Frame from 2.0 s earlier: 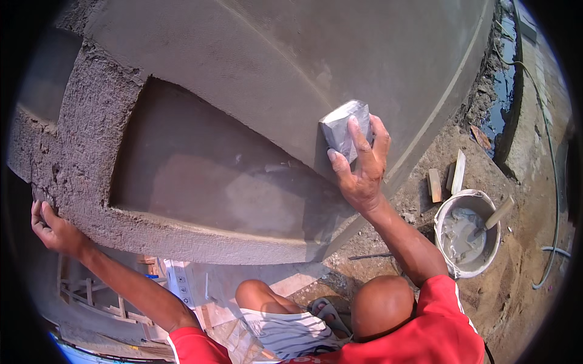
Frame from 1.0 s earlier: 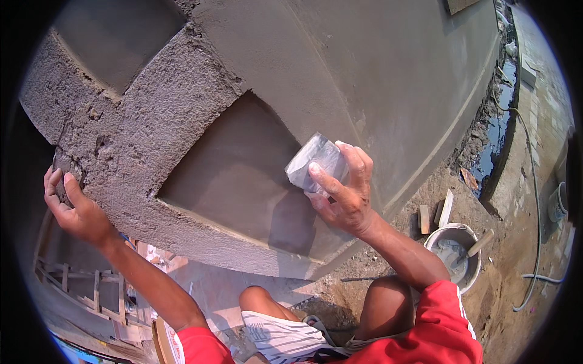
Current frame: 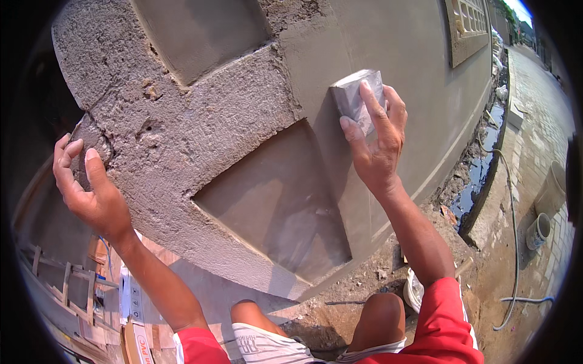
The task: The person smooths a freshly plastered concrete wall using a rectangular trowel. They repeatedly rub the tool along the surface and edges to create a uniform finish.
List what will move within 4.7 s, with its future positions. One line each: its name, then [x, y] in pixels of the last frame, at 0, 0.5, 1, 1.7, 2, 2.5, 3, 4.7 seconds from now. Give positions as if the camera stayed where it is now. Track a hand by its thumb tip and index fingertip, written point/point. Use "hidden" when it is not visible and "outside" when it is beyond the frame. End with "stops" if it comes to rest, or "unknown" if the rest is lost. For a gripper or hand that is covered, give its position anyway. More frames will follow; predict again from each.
gray rectangular smoothing block trowel: [359, 104] [313, 120] [372, 179] [361, 185] [364, 206] [346, 237] [360, 252] [355, 261]
left hand: [87, 150]/[81, 141] [82, 152]/[76, 143] [82, 146]/[75, 137] [67, 140]/[62, 132] [61, 139]/[57, 131] [54, 133]/[50, 126] [48, 122]/[45, 116] [38, 119]/[38, 114]
right hand: [340, 129]/[352, 91] [307, 154]/[301, 122] [359, 196]/[370, 175] [343, 200]/[361, 180] [349, 220]/[365, 202] [338, 250]/[346, 240] [344, 260]/[359, 248] [349, 266]/[363, 257]

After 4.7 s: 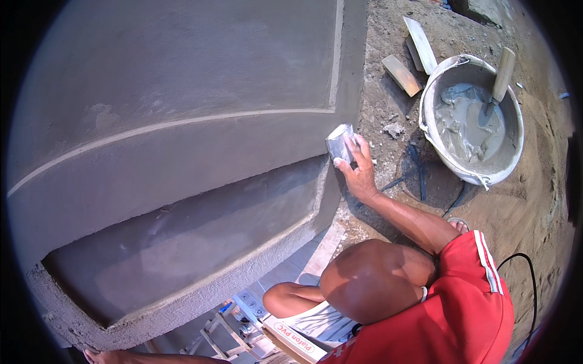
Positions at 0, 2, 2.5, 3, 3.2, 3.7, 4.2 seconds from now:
gray rectangular smoothing block trowel: [342, 145] [335, 100] [101, 50] [314, 134] [338, 119] [299, 151] [322, 120]
right hand: [339, 157]/[348, 130] [330, 94]/[331, 86] [62, 46]/[89, 24] [316, 157]/[318, 124] [328, 137]/[342, 107] [302, 174]/[301, 141] [316, 141]/[326, 108]

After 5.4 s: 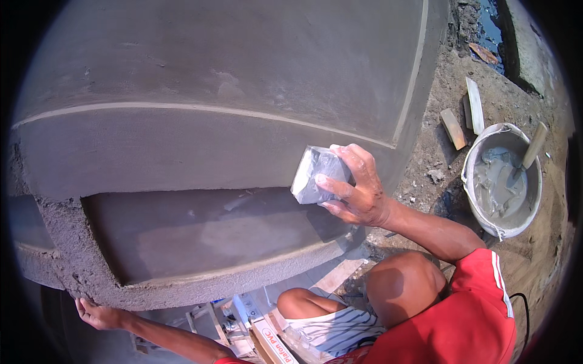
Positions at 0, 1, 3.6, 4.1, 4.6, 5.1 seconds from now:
gray rectangular smoothing block trowel: [319, 175] [398, 161] [261, 158] [352, 127] [424, 159] [393, 262]
right hand: [323, 194]/[315, 167] [381, 181]/[396, 158] [270, 165]/[234, 148] [356, 144]/[356, 107] [451, 151]/[418, 148] [414, 244]/[378, 250]

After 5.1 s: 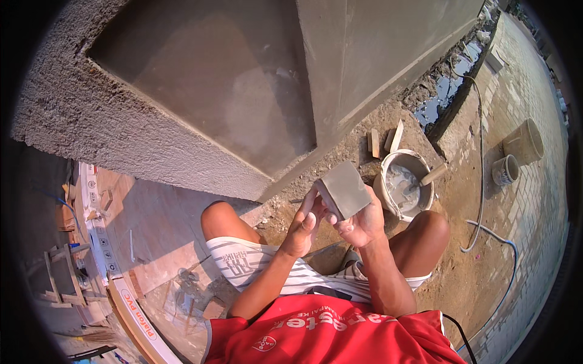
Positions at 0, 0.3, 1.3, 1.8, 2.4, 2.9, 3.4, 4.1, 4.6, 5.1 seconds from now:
gray rectangular smoothing block trowel: [343, 190] [335, 199] [301, 160] [301, 159] [300, 157] [299, 153] [301, 161] [303, 158] [299, 147] [296, 130]
left hand: [311, 214]/[321, 185] [319, 210]/[323, 177] [293, 153]/[294, 152] [294, 150]/[293, 150] [293, 148]/[292, 148] [290, 141]/[291, 143] [293, 151]/[291, 152] [295, 146]/[295, 148] [290, 135]/[288, 137] [285, 114]/[282, 116]
right hand: [359, 181]/[333, 177] [351, 189]/[328, 187] [416, 138]/[408, 131] [416, 134]/[406, 127] [417, 134]/[408, 127] [416, 131]/[407, 125] [414, 132]/[405, 125] [415, 131]/[407, 125] [410, 130]/[402, 124] [405, 128]/[397, 122]

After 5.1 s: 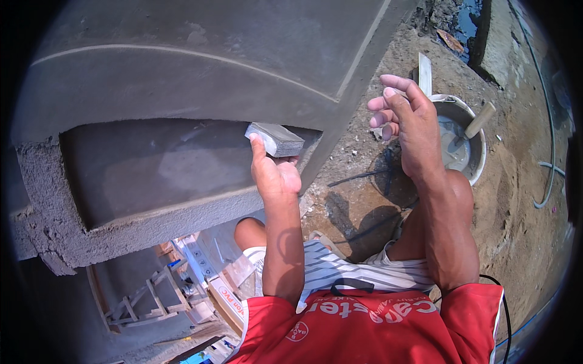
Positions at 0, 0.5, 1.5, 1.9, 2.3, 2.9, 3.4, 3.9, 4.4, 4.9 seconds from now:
gray rectangular smoothing block trowel: [274, 139] [307, 150] [312, 140] [279, 138] [262, 174] [322, 179] [357, 144] [347, 124] [369, 111] [369, 97]
left hand: [248, 136]/[259, 129] [289, 149]/[297, 142] [294, 135]/[302, 133] [255, 134]/[263, 128] [231, 177]/[254, 155] [298, 182]/[318, 166] [272, 213]/[275, 191] [188, 226]/[152, 250] [191, 224]/[155, 248] [184, 224]/[168, 225]
right hand: [387, 91]/[381, 81] [393, 90]/[387, 80] [397, 89]/[391, 80] [390, 91]/[383, 81] [382, 97]/[377, 87] [339, 173]/[332, 164] [351, 152]/[363, 132] [345, 123]/[357, 119] [368, 106]/[374, 105] [365, 99]/[379, 96]

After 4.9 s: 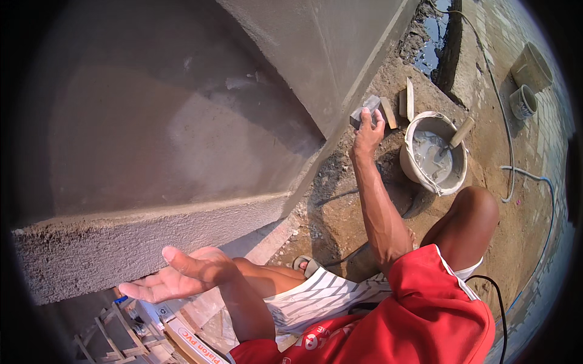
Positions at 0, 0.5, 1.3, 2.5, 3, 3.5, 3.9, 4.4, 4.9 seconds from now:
gray rectangular smoothing block trowel: [365, 111] [358, 118] [343, 116] [336, 80] [349, 71] [303, 75] [281, 37] [359, 93] [301, 187]
left hand: [172, 247]/[146, 249] [151, 251]/[139, 248] [158, 255]/[152, 249] [176, 252]/[148, 272] [183, 251]/[130, 283] [187, 247]/[139, 278] [193, 243]/[149, 282] [213, 272]/[155, 293] [272, 284]/[227, 123]
right hand: [364, 112]/[372, 112] [350, 120]/[360, 116] [331, 123]/[347, 111] [320, 101]/[344, 77] [338, 83]/[353, 63] [295, 91]/[315, 52] [279, 65]/[292, 19] [399, 89]/[342, 68] [346, 118]/[266, 151]

